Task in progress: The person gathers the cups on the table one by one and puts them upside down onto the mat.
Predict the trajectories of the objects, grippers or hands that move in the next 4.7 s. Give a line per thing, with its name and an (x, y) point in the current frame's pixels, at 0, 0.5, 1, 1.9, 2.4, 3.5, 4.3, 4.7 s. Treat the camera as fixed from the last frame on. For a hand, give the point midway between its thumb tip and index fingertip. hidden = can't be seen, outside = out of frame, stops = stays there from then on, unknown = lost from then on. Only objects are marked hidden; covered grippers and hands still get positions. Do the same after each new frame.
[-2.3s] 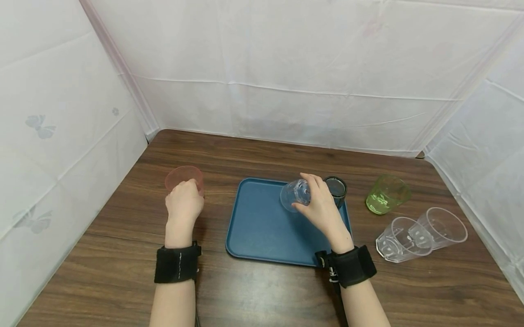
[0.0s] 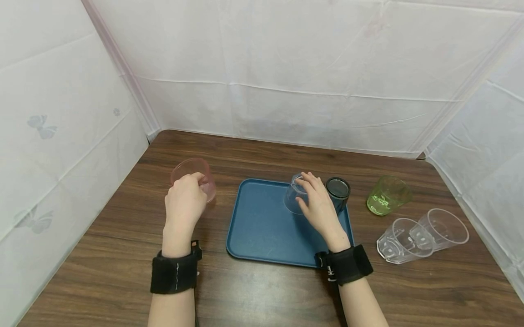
pink translucent cup: (193, 180) (197, 179) (203, 176) (227, 176) (242, 180) (264, 187) stops
left hand: (195, 184) (198, 181) (202, 178) (221, 180) (234, 185) (246, 189) (243, 185) (239, 184)
right hand: (291, 190) (291, 189) (284, 188) (272, 190) (267, 193) stops

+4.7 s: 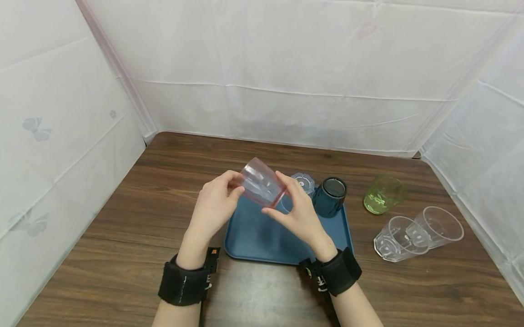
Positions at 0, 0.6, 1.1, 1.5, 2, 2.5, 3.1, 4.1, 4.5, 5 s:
pink translucent cup: (263, 183) (263, 184) (264, 187) (265, 191) (265, 197) (265, 196) (262, 193) stops
left hand: (237, 184) (235, 189) (234, 191) (231, 190) (228, 185) (225, 178) stops
right hand: (263, 193) (265, 192) (266, 191) (267, 192) (264, 192) (261, 188) (255, 181) stops

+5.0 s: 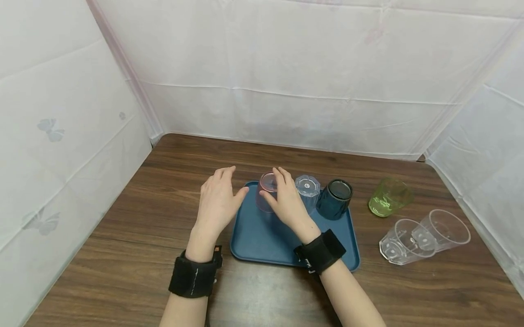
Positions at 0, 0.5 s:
left hand: (235, 178) (236, 191)
right hand: (261, 180) (279, 182)

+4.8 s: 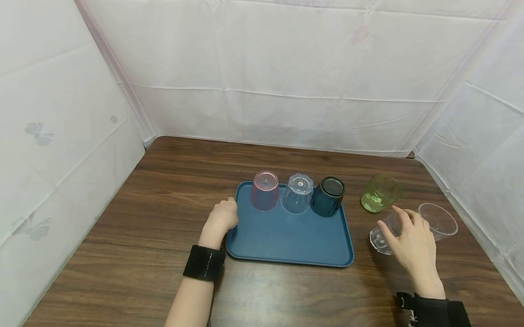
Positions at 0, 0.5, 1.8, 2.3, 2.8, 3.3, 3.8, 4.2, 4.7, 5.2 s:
large clear faceted cup: (395, 233) (391, 231) (374, 223) (362, 219) (358, 218) (352, 216) (345, 212) (339, 211) (329, 209) (324, 205)
left hand: (226, 209) (225, 208) (225, 207) (225, 208) (224, 208) (225, 210) (226, 208) (227, 204) (231, 198) (237, 191)
right hand: (382, 216) (385, 213) (380, 206) (370, 201) (366, 200) (362, 200) (361, 198) (352, 194) (341, 193) (337, 190)

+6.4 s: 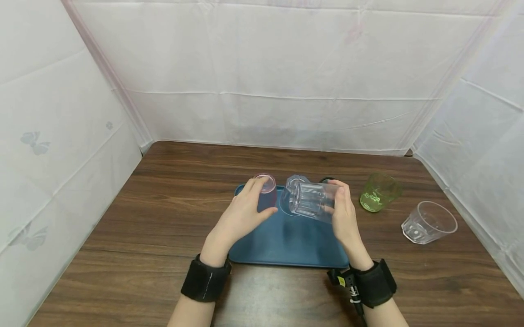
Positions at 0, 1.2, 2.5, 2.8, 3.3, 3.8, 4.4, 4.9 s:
large clear faceted cup: (314, 201) (307, 203) (301, 202) (300, 203) (298, 205) (297, 206) (296, 207) (294, 209)
left hand: (266, 194) (281, 200) (284, 201) (286, 202) stops
right hand: (327, 184) (319, 183) (316, 185) (315, 186) (313, 188) (311, 188) (306, 189) (303, 192)

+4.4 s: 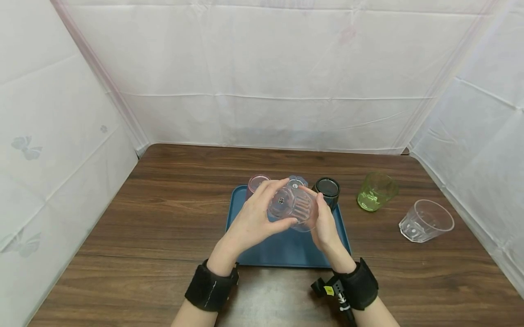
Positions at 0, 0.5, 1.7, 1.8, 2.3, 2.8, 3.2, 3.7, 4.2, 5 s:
large clear faceted cup: (293, 208) (291, 209) (285, 212) (285, 212) (284, 212) (282, 213) (281, 213) (280, 214) (280, 216) (274, 219)
right hand: (303, 189) (300, 192) (291, 199) (291, 198) (288, 201) (284, 201) (283, 201) (282, 203) (283, 203) (297, 199)

